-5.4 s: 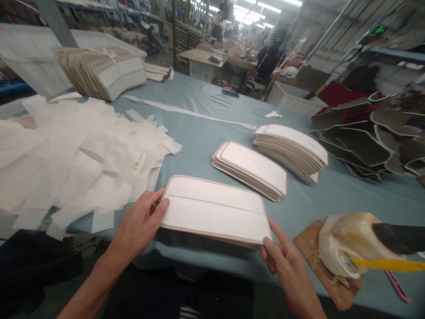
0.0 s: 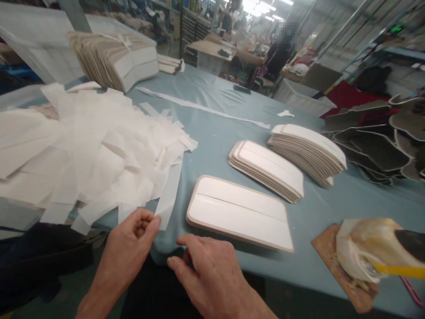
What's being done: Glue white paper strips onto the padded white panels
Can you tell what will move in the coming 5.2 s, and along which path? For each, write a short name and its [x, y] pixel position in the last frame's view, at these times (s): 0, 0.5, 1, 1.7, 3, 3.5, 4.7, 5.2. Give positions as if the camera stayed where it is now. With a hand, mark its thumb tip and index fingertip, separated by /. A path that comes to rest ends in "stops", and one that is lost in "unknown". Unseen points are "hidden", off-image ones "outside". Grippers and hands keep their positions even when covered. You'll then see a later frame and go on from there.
white paper strip: [169, 192] [175, 236] [171, 251] [210, 256] [223, 199] [222, 199] [220, 198] [218, 198]
right hand: [166, 263]/[172, 253] [167, 228]/[159, 237] [166, 230]/[167, 241] [216, 247]/[217, 257] [212, 195]/[217, 203] [212, 194]/[217, 201] stops

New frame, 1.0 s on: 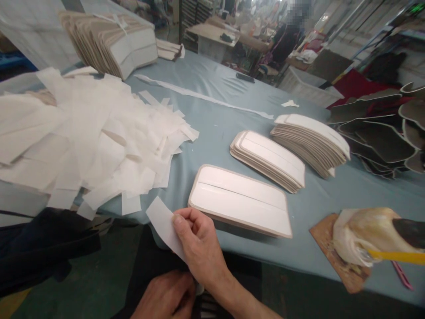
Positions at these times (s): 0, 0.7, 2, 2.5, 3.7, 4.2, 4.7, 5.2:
white paper strip: [173, 235] [210, 238] [222, 187] [222, 187] [219, 187] [218, 187] [228, 194] [231, 195]
left hand: [190, 295]/[195, 301] [203, 237]/[197, 257] [196, 194]/[195, 191] [195, 194]/[193, 193] [193, 182]/[195, 182] [200, 180]/[202, 180] [201, 179]/[200, 182] [200, 178]/[192, 177]
right hand: [167, 214]/[168, 225] [215, 229]/[216, 239] [212, 183]/[217, 191] [212, 182]/[216, 189] [211, 182]/[214, 188] [210, 182]/[214, 188] [224, 185]/[227, 190] [241, 189]/[245, 195]

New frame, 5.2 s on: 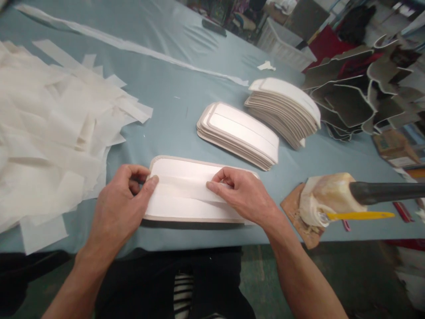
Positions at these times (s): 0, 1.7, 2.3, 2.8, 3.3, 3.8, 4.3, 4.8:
white paper strip: [199, 190] [192, 188] [191, 186] [201, 186] [204, 185] [201, 182] stops
right hand: [208, 183]/[213, 189] [257, 183]/[259, 191] [255, 183]/[258, 190] [256, 185]/[259, 191] [265, 190]/[262, 177] [179, 237]/[201, 192] [196, 226]/[219, 187] [200, 222]/[220, 186]

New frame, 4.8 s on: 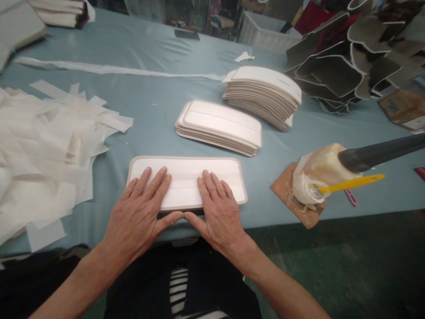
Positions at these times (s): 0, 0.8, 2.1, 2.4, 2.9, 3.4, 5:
left hand: [179, 213]/[168, 177] [169, 217]/[155, 178] [173, 217]/[162, 179] [174, 218]/[163, 179] [175, 216]/[159, 180] [178, 220]/[150, 179] unknown
right hand: [182, 213]/[198, 178] [183, 212]/[198, 179] [177, 217]/[195, 179] [192, 210]/[206, 177] [211, 203]/[225, 176] [211, 202]/[224, 175] [232, 134]/[236, 128]

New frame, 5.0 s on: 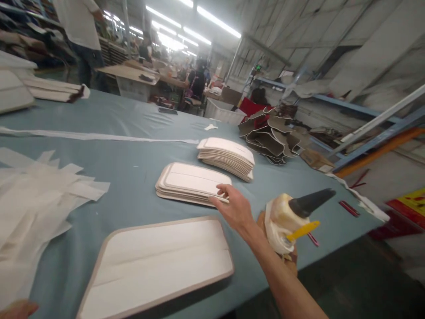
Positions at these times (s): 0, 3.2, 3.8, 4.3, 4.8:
yellow glue brush: [302, 231] [353, 267] [218, 172] [191, 166] [192, 167]
right hand: [211, 197]/[215, 189] [344, 256]/[333, 258] [220, 166]/[216, 171] [190, 161]/[188, 166] [191, 162]/[190, 169]

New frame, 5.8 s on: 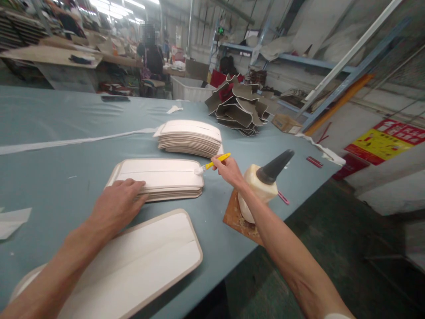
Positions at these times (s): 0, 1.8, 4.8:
yellow glue brush: [213, 163] [180, 170] [166, 180]
padded white panel with beige rim: [159, 173] [95, 149] [133, 307]
left hand: [146, 193]/[146, 187] [62, 176]/[72, 159] outside
right hand: [212, 159]/[212, 163] [182, 165]/[183, 170] [199, 268]/[214, 236]

